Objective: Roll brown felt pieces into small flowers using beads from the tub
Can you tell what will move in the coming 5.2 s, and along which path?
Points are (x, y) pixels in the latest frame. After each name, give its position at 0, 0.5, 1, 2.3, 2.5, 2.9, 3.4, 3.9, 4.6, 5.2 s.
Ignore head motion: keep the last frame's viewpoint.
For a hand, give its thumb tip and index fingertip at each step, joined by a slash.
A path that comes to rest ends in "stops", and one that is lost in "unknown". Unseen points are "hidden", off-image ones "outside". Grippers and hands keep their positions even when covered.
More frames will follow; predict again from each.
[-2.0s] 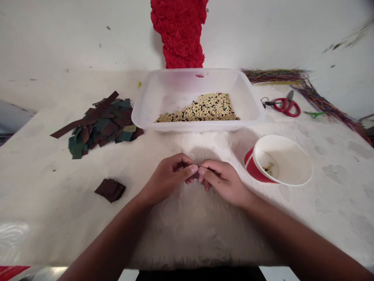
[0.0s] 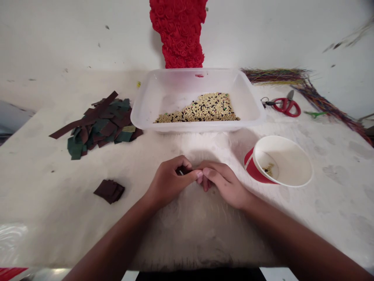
left hand: (198, 172)/(189, 176) (198, 175)/(189, 172) (194, 174)/(194, 168) (199, 170)/(193, 169) (197, 167)/(192, 173) (196, 165)/(194, 172) (197, 176)/(199, 164) (200, 171)/(193, 174) (193, 167)/(198, 163) (200, 178)/(201, 161)
right hand: (204, 169)/(202, 185) (203, 170)/(198, 182) (200, 168)/(200, 177) (204, 166)/(206, 181) (200, 172)/(204, 184) (198, 174)/(194, 179) (202, 169)/(203, 178) (204, 168)/(204, 185) (199, 171)/(198, 179) (200, 169)/(203, 177)

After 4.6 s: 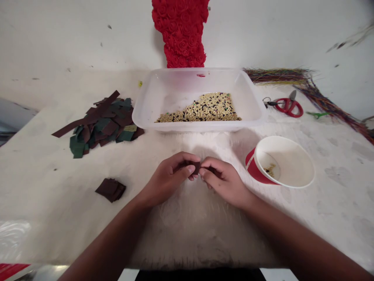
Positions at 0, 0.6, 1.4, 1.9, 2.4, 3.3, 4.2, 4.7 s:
small brown felt piece: (196, 168) (196, 168) (198, 169) (199, 169) (196, 170) (193, 173) (195, 177) (193, 177)
left hand: (194, 167)/(199, 162) (201, 178)/(202, 160) (196, 164)/(193, 171) (199, 174)/(191, 172) (200, 174)/(190, 176) (198, 179)/(191, 176) (196, 168)/(192, 179) (201, 180)/(189, 178)
right hand: (200, 171)/(199, 178) (201, 168)/(203, 176) (199, 173)/(205, 181) (199, 174)/(206, 183) (202, 172)/(206, 186) (200, 174)/(206, 187) (204, 168)/(204, 187) (203, 169)/(209, 189)

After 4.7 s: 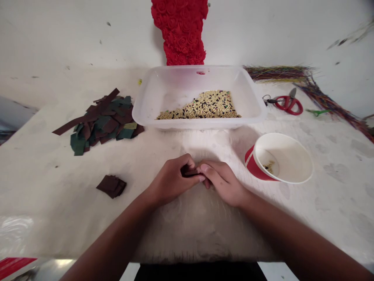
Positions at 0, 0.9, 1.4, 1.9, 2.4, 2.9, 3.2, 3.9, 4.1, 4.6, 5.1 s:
small brown felt piece: (193, 173) (194, 167) (197, 170) (197, 165) (198, 163) (200, 159) (199, 160) (205, 160) (207, 160) (201, 156) (201, 159)
left hand: (201, 176)/(189, 175) (197, 174)/(197, 171) (199, 167)/(193, 173) (196, 167)/(195, 169) (197, 169)/(197, 163) (191, 164)/(190, 164) (184, 157)/(185, 155) (267, 145)/(277, 135) (223, 141)/(227, 137) (201, 159)/(210, 152) (201, 165)/(207, 157)
right hand: (203, 165)/(209, 185) (207, 160)/(204, 179) (206, 162)/(203, 182) (200, 169)/(203, 179) (203, 164)/(206, 175) (205, 161)/(207, 172) (204, 161)/(208, 172) (205, 161)/(200, 158) (206, 160)/(206, 168) (206, 158)/(207, 167) (206, 160)/(208, 171)

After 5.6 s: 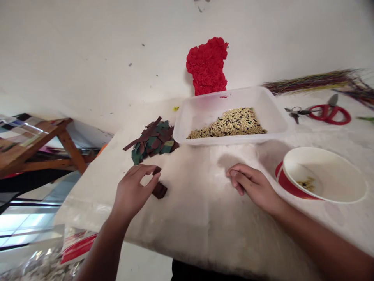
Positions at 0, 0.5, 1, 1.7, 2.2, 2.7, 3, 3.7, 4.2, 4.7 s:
small brown felt piece: (157, 171) (155, 188) (155, 187) hidden hidden hidden hidden hidden hidden hidden
stack of brown felt pieces: (160, 190) (160, 190) (158, 191) (155, 192) (156, 195) (154, 198) (168, 185) (226, 186) (226, 185) (219, 181)
left hand: (160, 174)/(159, 169) (157, 192)/(155, 184) (157, 193)/(154, 178) (158, 193)/(153, 192) (158, 193)/(154, 191) (157, 197)/(163, 196) (173, 184)/(177, 183) (221, 192)/(231, 183) (221, 189)/(229, 187) (214, 185)/(224, 180)
right hand: (232, 172)/(230, 178) (231, 173)/(228, 180) (231, 174)/(229, 180) (230, 176)/(229, 183) (230, 175)/(229, 182) (230, 175)/(228, 182) (230, 174)/(229, 182) (233, 168)/(232, 175) (235, 166)/(230, 173) (251, 162)/(233, 172)

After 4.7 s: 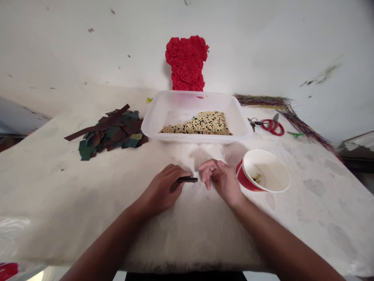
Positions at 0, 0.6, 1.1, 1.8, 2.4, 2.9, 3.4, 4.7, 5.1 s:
stack of brown felt pieces: (187, 180) (183, 182) (80, 173) (83, 182) (75, 190) (81, 192) (80, 197) stops
left hand: (181, 184)/(192, 179) (180, 183)/(191, 180) (88, 177)/(92, 168) (86, 187)/(93, 173) (82, 192)/(89, 185) (83, 194)/(87, 188) (81, 143)/(81, 135) (92, 143)/(95, 141) (67, 132)/(73, 129)
right hand: (217, 161)/(200, 171) (206, 166)/(200, 174) (199, 172)/(206, 188) (198, 180)/(205, 196) (197, 181)/(205, 197) (197, 181)/(205, 196) (197, 179)/(204, 195) (195, 178)/(203, 192) (195, 175)/(203, 189)

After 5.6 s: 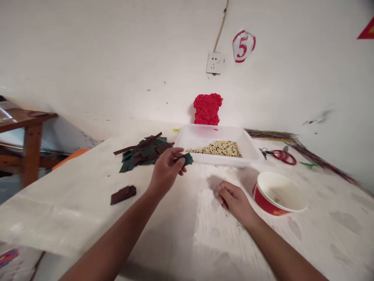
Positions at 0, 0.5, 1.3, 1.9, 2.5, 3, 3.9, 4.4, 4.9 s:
short brown felt rectangle: (186, 159) (227, 187) (221, 186) (218, 186) (211, 194) (209, 198) (213, 198) (217, 194) (215, 195)
brown felt strip: (182, 158) (223, 185) (215, 180) (207, 174) (155, 153) hidden hidden hidden hidden
left hand: (185, 159)/(184, 152) (219, 186)/(224, 189) (214, 179)/(212, 179) (204, 171)/(202, 172) (160, 152)/(157, 158) (168, 134)/(170, 133) (219, 156)/(217, 153) (231, 154)/(232, 155) (247, 151)/(246, 153)
right hand: (218, 185)/(218, 197) (226, 180)/(223, 192) (222, 185)/(224, 197) (224, 185)/(224, 194) (215, 192)/(216, 200) (213, 194)/(212, 199) (217, 192)/(215, 195) stops

